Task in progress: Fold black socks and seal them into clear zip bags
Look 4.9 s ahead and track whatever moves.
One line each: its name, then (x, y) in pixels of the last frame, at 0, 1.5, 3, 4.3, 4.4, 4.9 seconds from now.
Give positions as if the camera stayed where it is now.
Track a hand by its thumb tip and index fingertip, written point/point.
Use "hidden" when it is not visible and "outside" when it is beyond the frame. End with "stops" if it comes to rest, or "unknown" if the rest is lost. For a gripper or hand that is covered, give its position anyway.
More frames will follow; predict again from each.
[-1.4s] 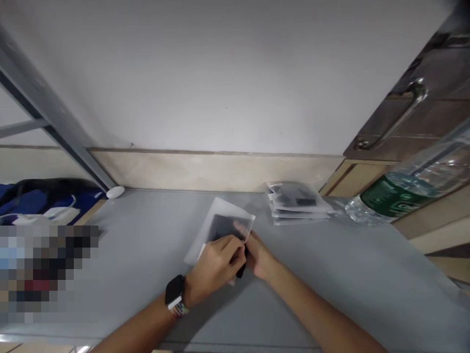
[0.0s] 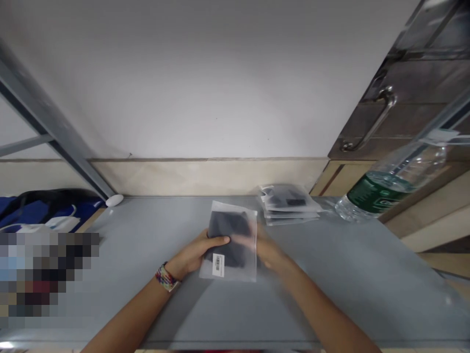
folded black socks: (230, 238) (232, 236) (239, 236) (289, 199) (287, 198) (286, 195)
clear zip bag with barcode label: (230, 242) (231, 233) (237, 234) (287, 197) (285, 196) (284, 194)
left hand: (234, 239)/(234, 236) (219, 221)/(221, 219) (211, 219)/(209, 222) (205, 212)/(203, 211) (206, 212)/(204, 212) (208, 214)/(206, 215)
right hand: (228, 235)/(226, 222) (234, 219)/(232, 229) (260, 221)/(261, 228) (296, 199)/(301, 200) (293, 199)/(299, 198) (288, 198)/(290, 208)

